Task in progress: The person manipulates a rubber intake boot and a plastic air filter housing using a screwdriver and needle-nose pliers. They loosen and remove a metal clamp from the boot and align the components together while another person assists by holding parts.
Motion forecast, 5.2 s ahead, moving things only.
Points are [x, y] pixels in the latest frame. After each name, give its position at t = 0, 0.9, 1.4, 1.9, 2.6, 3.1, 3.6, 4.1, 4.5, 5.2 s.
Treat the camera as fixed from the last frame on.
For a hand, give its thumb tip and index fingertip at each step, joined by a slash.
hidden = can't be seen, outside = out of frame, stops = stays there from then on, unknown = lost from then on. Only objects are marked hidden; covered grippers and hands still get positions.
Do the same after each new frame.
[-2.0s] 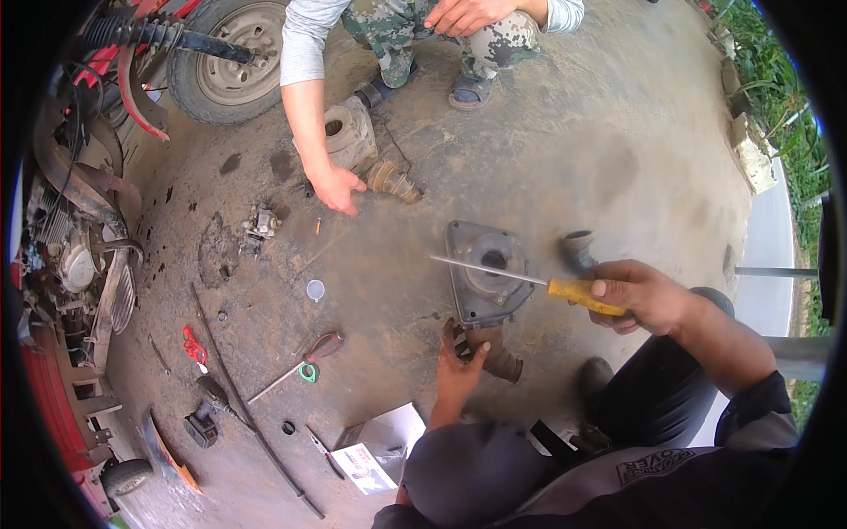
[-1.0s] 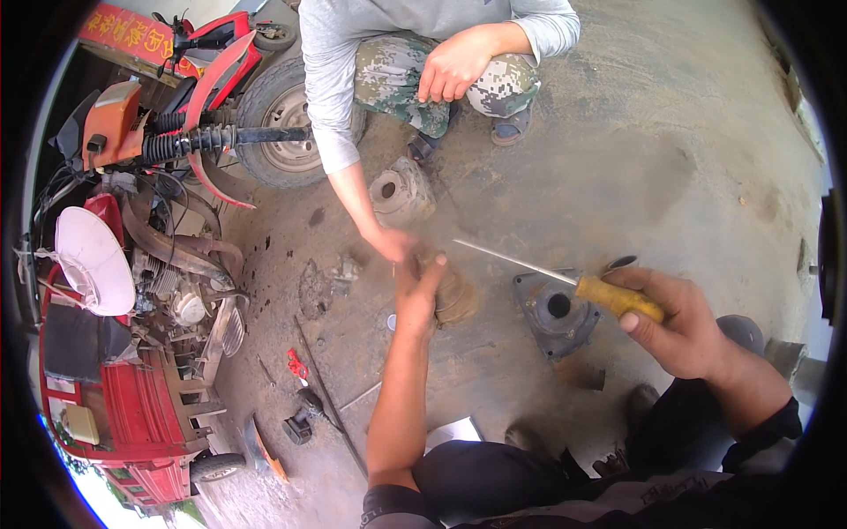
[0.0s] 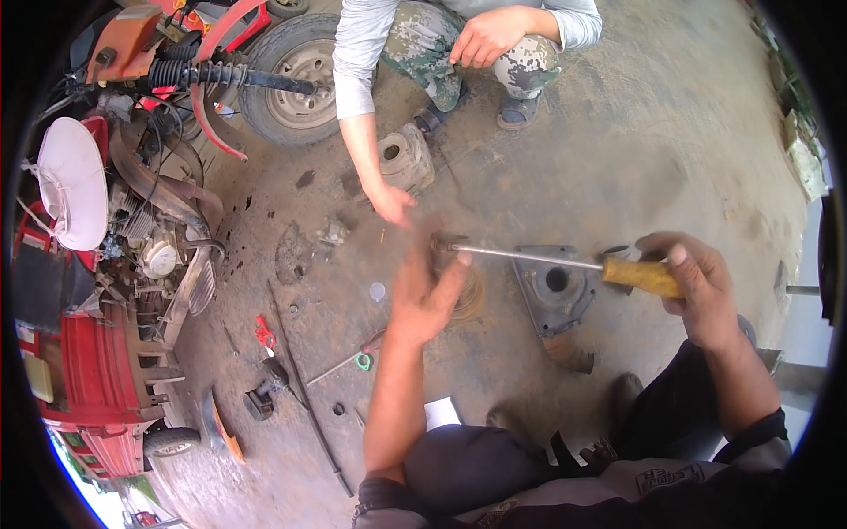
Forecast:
yellow-handled screwdriver: [589, 266] [591, 227] [580, 238] [588, 245] [614, 238] [666, 222] hidden hidden hidden hidden
dusty ribbed rubber intake boot: [459, 284] [474, 276] [477, 274] [481, 271] [464, 282] [501, 285] [636, 333] [619, 323] [613, 329] [607, 331]
metal hose clamp ring: [447, 247] [455, 232] [449, 238] [457, 239] [470, 250] [499, 248] [564, 277] [586, 261] [580, 273] [587, 323]
left hand: [465, 252]/[444, 219] [422, 222]/[452, 213] [416, 226]/[444, 218] [425, 230]/[447, 218] [456, 265]/[464, 220] [485, 249]/[480, 216] [571, 319]/[547, 240] [586, 301]/[570, 256] [576, 310]/[569, 265] [554, 354]/[567, 304]
right hand: [667, 253]/[646, 247] [682, 214]/[666, 193] [671, 226]/[659, 211] [683, 244]/[671, 223] [692, 204]/[676, 196] [751, 193]/[746, 150] [586, 299]/[592, 262] [583, 282]/[589, 237] [582, 304]/[584, 259] [589, 348]/[587, 303]

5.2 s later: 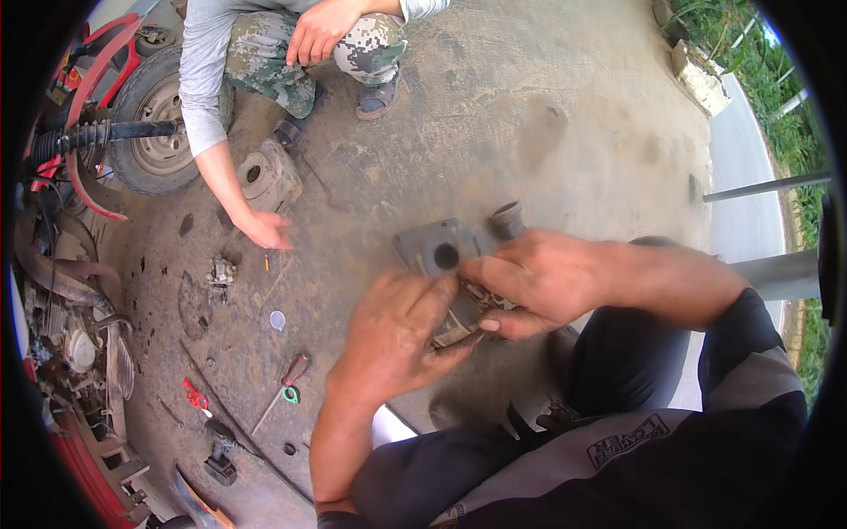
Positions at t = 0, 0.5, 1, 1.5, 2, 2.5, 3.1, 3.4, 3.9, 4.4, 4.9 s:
yellow-handled screwdriver: hidden [549, 256] [528, 308] [522, 284] [561, 182] [455, 223] [424, 246] [398, 286] [402, 278] [409, 291] [412, 280]
dusty ribbed rubber intake boot: [455, 323] [375, 290] [368, 278] [417, 326] [375, 334] [343, 319] [362, 289] [367, 279] [300, 289] [284, 289] [301, 284]
metal hose clamp ring: [482, 296] [471, 198] [450, 266] [438, 229] hidden hidden hidden hidden hidden hidden hidden
left hand: [459, 337]/[452, 283] [332, 265]/[352, 255] [308, 253]/[336, 247] [380, 278]/[407, 250] [351, 302]/[356, 303] [285, 312]/[317, 284] [294, 310]/[335, 254] [344, 300]/[339, 255] [287, 333]/[287, 287] [271, 333]/[275, 318] [277, 330]/[282, 308]
right hand: [491, 322]/[475, 276] [480, 207]/[473, 228] [449, 291]/[462, 290] [447, 241]/[445, 248] [574, 64]/[541, 83] [516, 146]/[507, 175] [479, 238]/[468, 233] [457, 319]/[431, 272] [472, 285]/[449, 257] [482, 290]/[471, 255] [484, 272]/[472, 242]

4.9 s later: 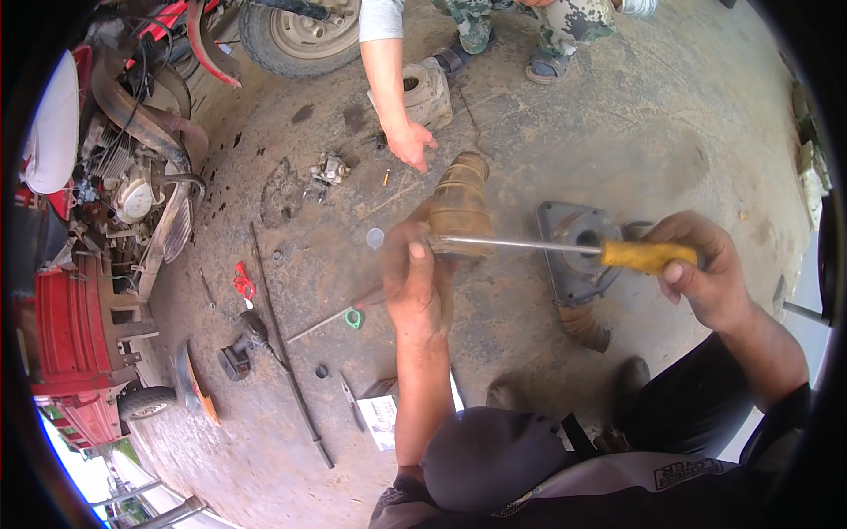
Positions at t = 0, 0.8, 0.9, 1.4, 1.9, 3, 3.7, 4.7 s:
yellow-handled screwdriver: [589, 250] [610, 263] [605, 248] [607, 230] [618, 238] [609, 265] [593, 202] [682, 152]
dusty ribbed rubber intake boot: [461, 206] [466, 207] [458, 205] [464, 203] [478, 204] [465, 218] [546, 227] [650, 182]
needle-nose pliers: [351, 399] [351, 399] [351, 399] [351, 399] [351, 399] [351, 399] [351, 399] [313, 414]
left hand: [413, 245]/[421, 224] [436, 262]/[433, 245] [431, 262]/[426, 243] [437, 249]/[429, 234] [444, 248]/[438, 231] [445, 245]/[443, 231] [360, 335]/[359, 325] [333, 417]/[329, 412]
right hand: [668, 271]/[655, 239] [690, 286]/[693, 228] [708, 236]/[678, 209] [697, 202]/[676, 205] [711, 219]/[690, 209] [665, 293]/[646, 263] [572, 214]/[557, 231] [682, 165]/[654, 176]

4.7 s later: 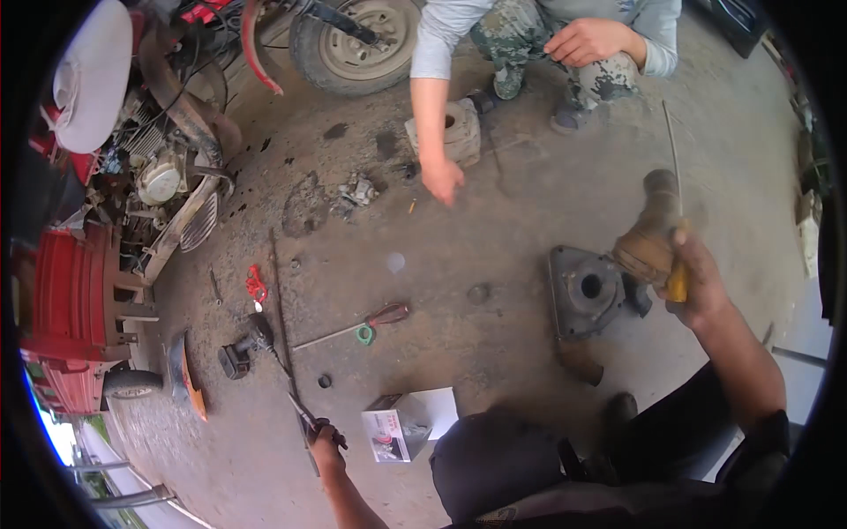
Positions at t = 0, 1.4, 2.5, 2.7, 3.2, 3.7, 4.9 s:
yellow-handled screwdriver: [680, 212] [752, 200] [666, 266] [680, 245] [682, 219] [683, 217] [659, 219]
dusty ribbed rubber intake boot: [651, 235] [710, 199] [481, 130] [475, 129] [483, 129] [497, 130] [496, 138]
needle-nose pliers: [312, 422] [619, 280] [505, 256] [504, 258] [511, 263] [518, 266] [506, 265]
left hand: [330, 427]/[326, 422] [611, 300]/[587, 279] [530, 270]/[519, 284] [529, 270]/[519, 286] [535, 278]/[527, 295] [542, 284]/[536, 294] [530, 282]/[522, 294]
right hand: [679, 223]/[655, 230] [702, 245]/[713, 181] [707, 296]/[709, 259] [728, 302]/[733, 259] [758, 236]/[752, 216] [759, 235]/[751, 217] [735, 221]/[711, 224]

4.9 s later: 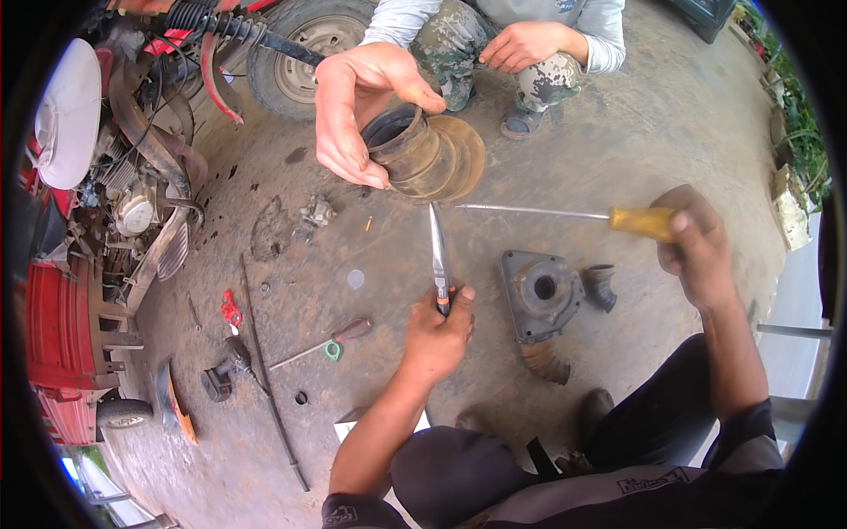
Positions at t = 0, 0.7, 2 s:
yellow-handled screwdriver: [593, 216] [596, 237] [616, 226]
dusty ribbed rubber intake boot: [427, 155] [453, 175] [448, 166]
left hand: [471, 290]/[465, 302] [465, 306]/[455, 308] [466, 306]/[456, 311]
right hand: [677, 207]/[654, 213] [664, 254]/[633, 253] [697, 206]/[684, 196]

